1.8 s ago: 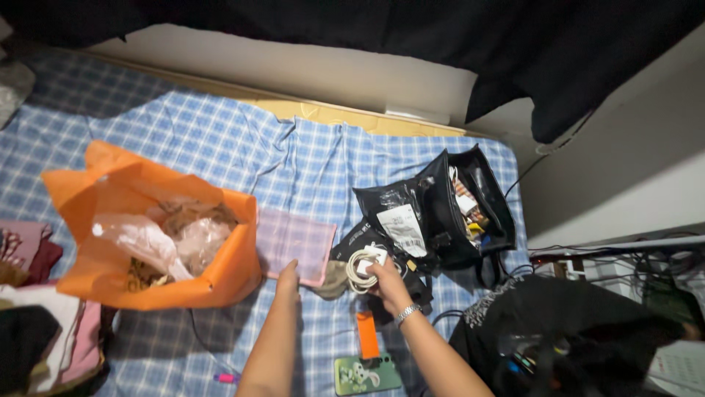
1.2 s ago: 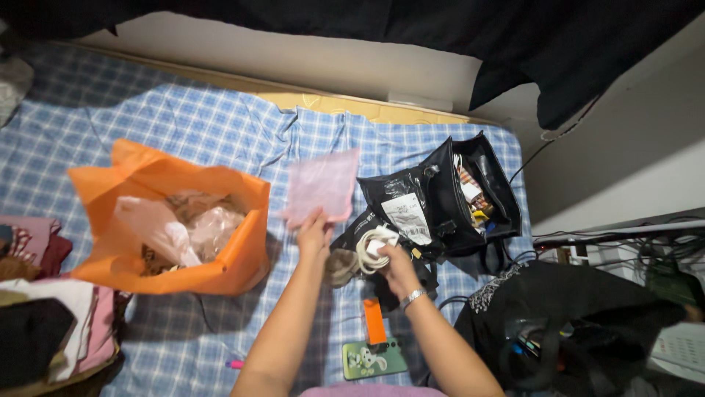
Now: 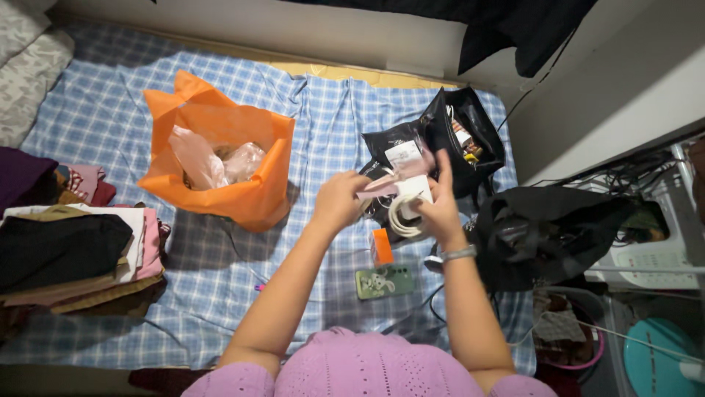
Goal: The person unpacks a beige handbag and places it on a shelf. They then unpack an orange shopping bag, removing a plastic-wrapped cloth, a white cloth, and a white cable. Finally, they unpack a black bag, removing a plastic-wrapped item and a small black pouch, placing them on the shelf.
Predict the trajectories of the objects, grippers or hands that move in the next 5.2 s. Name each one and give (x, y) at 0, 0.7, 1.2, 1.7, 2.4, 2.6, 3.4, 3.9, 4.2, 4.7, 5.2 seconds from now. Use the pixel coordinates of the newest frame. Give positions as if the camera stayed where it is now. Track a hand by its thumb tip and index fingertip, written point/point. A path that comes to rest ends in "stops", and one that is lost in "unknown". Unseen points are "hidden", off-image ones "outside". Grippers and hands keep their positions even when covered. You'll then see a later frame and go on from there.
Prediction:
pink mesh zipper pouch: (397, 176) (391, 190) (378, 200) (385, 188) (390, 200) (388, 193) (364, 171) (340, 180) (356, 181) (392, 194) (402, 173)
white charger with thick coiled cable: (410, 208) (404, 222) (412, 216) (435, 220) (433, 221) (431, 220) (364, 197) (381, 207) (396, 190) (398, 185) (400, 181)
left hand: (366, 195)/(372, 186) (381, 198)/(378, 187) (352, 202)/(347, 198) (335, 205)/(334, 185) (342, 217)/(345, 200) (340, 214)/(344, 201) (342, 200)/(351, 166) (361, 213)/(374, 191) (360, 207)/(364, 198) (399, 203)/(407, 179) (391, 185)/(395, 170)
right hand: (412, 200)/(431, 157) (409, 216)/(409, 185) (421, 211)/(419, 181) (443, 215)/(443, 186) (436, 218)/(442, 185) (436, 215)/(443, 184) (366, 208)/(368, 178) (382, 184)/(374, 177) (406, 186)/(400, 181) (387, 200)/(383, 181) (403, 182)/(400, 172)

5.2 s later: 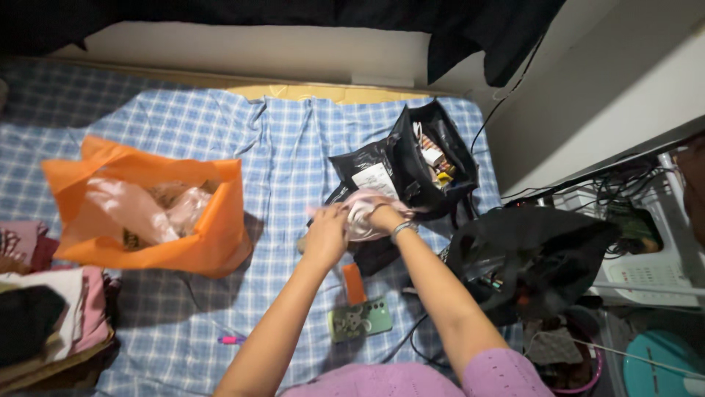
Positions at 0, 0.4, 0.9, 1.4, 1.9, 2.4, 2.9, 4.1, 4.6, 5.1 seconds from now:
pink mesh zipper pouch: (359, 212) (364, 196) (338, 180) (336, 175) (337, 179) (336, 178) (336, 187) (354, 212) (339, 223) (319, 204)
white charger with thick coiled cable: (361, 216) (371, 198) (352, 191) (352, 187) (354, 190) (354, 188) (357, 199) hidden hidden hidden
white coiled charging cable: (430, 151) (430, 151) (430, 151) hidden hidden hidden (412, 152) (357, 217) (351, 240) (330, 206)
left hand: (343, 231)/(346, 213) (345, 200)/(346, 181) (336, 193)/(337, 175) (340, 191)/(339, 174) (339, 197)/(340, 181) (337, 196)/(340, 179) (342, 198)/(340, 177) (338, 219)/(330, 201) (317, 218)/(312, 201) (313, 204)/(307, 186)
right hand: (364, 218)/(361, 206) (388, 190)/(385, 189) (419, 167)/(425, 143) (414, 156)/(410, 142) (415, 153)/(416, 150) (410, 163)/(411, 158) (423, 167)/(419, 160) (340, 229)/(338, 229) (370, 223)/(371, 224) (345, 219)/(347, 210)

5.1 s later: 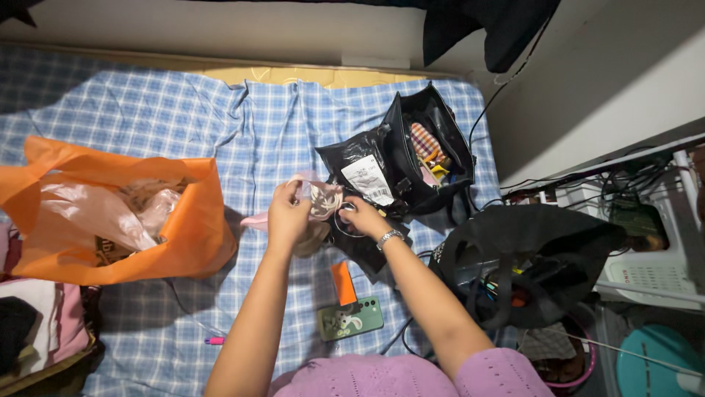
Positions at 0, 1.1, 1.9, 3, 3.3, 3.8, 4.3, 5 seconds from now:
pink mesh zipper pouch: (311, 202) (316, 208) (316, 230) stops
small black bag with white butterfly logo: (365, 235) (368, 236) (365, 240) (337, 283) (317, 296) (343, 288) (347, 280) (299, 269)
left hand: (305, 200)/(299, 180) (295, 231)/(288, 218) (348, 247)/(341, 230) (327, 283)/(329, 272) (354, 334)/(358, 319) (292, 256)/(277, 235) (272, 246)/(274, 244) (271, 272)/(244, 233)
right hand: (341, 213)/(344, 203) (382, 245)/(397, 232) (359, 220)/(360, 220) (322, 291)/(320, 283) (336, 278)/(354, 279) (345, 276)/(348, 258) (373, 280)/(378, 258) (359, 290)/(364, 258)

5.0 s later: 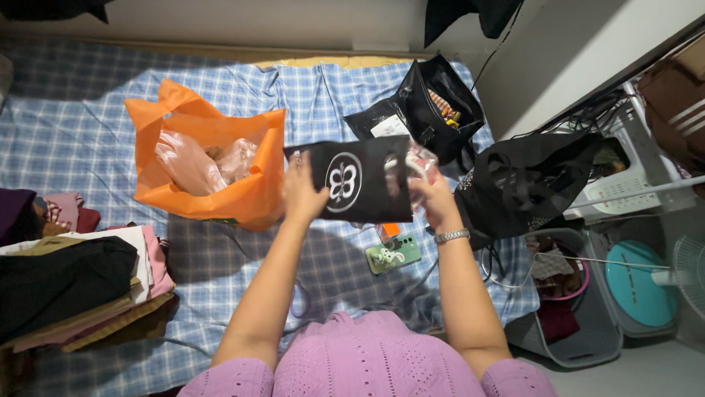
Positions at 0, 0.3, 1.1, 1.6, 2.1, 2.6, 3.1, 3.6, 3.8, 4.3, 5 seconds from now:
small black bag with white butterfly logo: (350, 182) (348, 194) (358, 192) (456, 214) (563, 238) (599, 236) (661, 233) outside outside outside outside
plastic-wrapped tape rolls: (416, 171) (399, 176) (437, 170) (519, 165) (601, 180) (654, 182) outside outside outside outside outside
left hand: (326, 186)/(303, 152) (339, 182)/(346, 155) (359, 175)/(374, 162) (472, 161)/(465, 169) (583, 190)/(573, 195) (634, 186)/(630, 186) outside/(704, 185) outside outside outside outside
right hand: (408, 184)/(409, 161) (394, 194)/(394, 168) (444, 177)/(457, 156) (544, 174)/(560, 147) (627, 194)/(638, 169) (697, 200)/(695, 176) outside outside outside outside outside

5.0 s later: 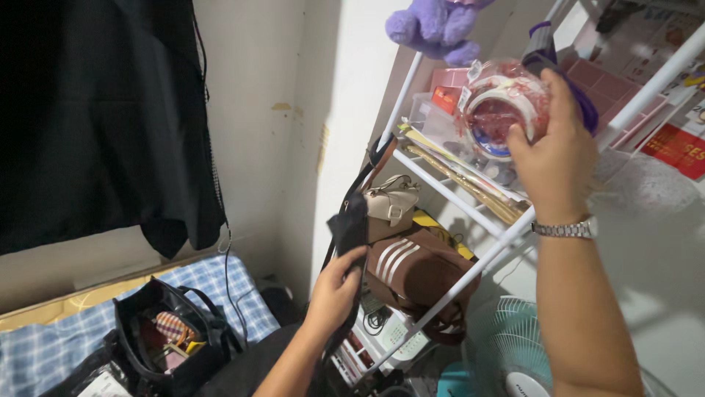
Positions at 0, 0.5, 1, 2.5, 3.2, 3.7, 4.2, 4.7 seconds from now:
small black bag with white butterfly logo: (349, 248) (414, 211) (414, 164) (387, 215) (369, 202) (370, 210) stops
plastic-wrapped tape rolls: (503, 112) (484, 94) (487, 72) (446, 75) (462, 71) (468, 76) (462, 77) (461, 75)
left hand: (357, 269)/(363, 248) (403, 211)/(416, 182) (414, 198)/(420, 152) (395, 224)/(389, 185) (377, 220)/(374, 177) (375, 228)/(374, 189) (376, 231)/(373, 192) (370, 232)/(370, 193)
right hand: (517, 130)/(549, 74) (499, 117)/(501, 75) (510, 105)/(505, 64) (435, 103)/(424, 87) (460, 82)/(455, 69) (457, 96)/(457, 80) (441, 90)/(439, 83) (445, 87)/(449, 82)

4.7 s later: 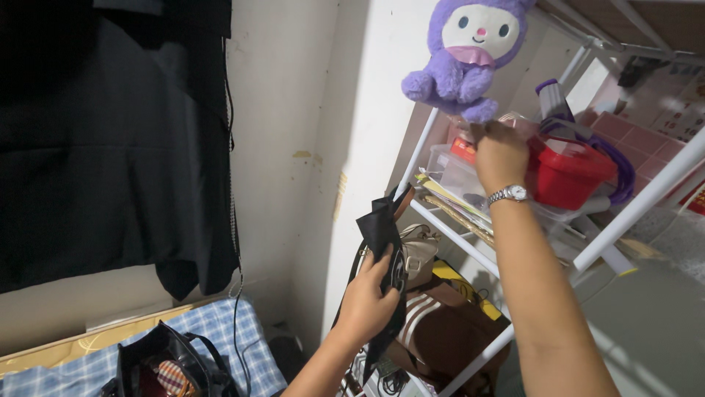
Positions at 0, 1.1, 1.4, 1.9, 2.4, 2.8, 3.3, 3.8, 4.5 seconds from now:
small black bag with white butterfly logo: (386, 270) (391, 283) (393, 279) (394, 281) (391, 293) (404, 317) (359, 335) outside outside
plastic-wrapped tape rolls: (493, 131) (481, 140) (481, 140) (481, 140) (481, 140) (481, 140) (481, 140) (481, 140) hidden
red lidded box: (568, 172) (549, 177) (537, 166) (535, 171) (549, 173) (549, 173) (549, 173) (549, 173) hidden
left hand: (388, 292)/(389, 247) (396, 296)/(395, 249) (403, 300)/(404, 255) (403, 303)/(404, 254) (398, 304)/(400, 261) (386, 297)/(401, 282) (336, 346)/(337, 315) outside outside
right hand: (473, 135)/(477, 130) (525, 162)/(544, 146) (547, 153)/(549, 146) (545, 168)/(558, 149) (513, 178)/(521, 148) (446, 264)/(444, 204) (393, 331)/(416, 291) (339, 389)/(346, 356) outside

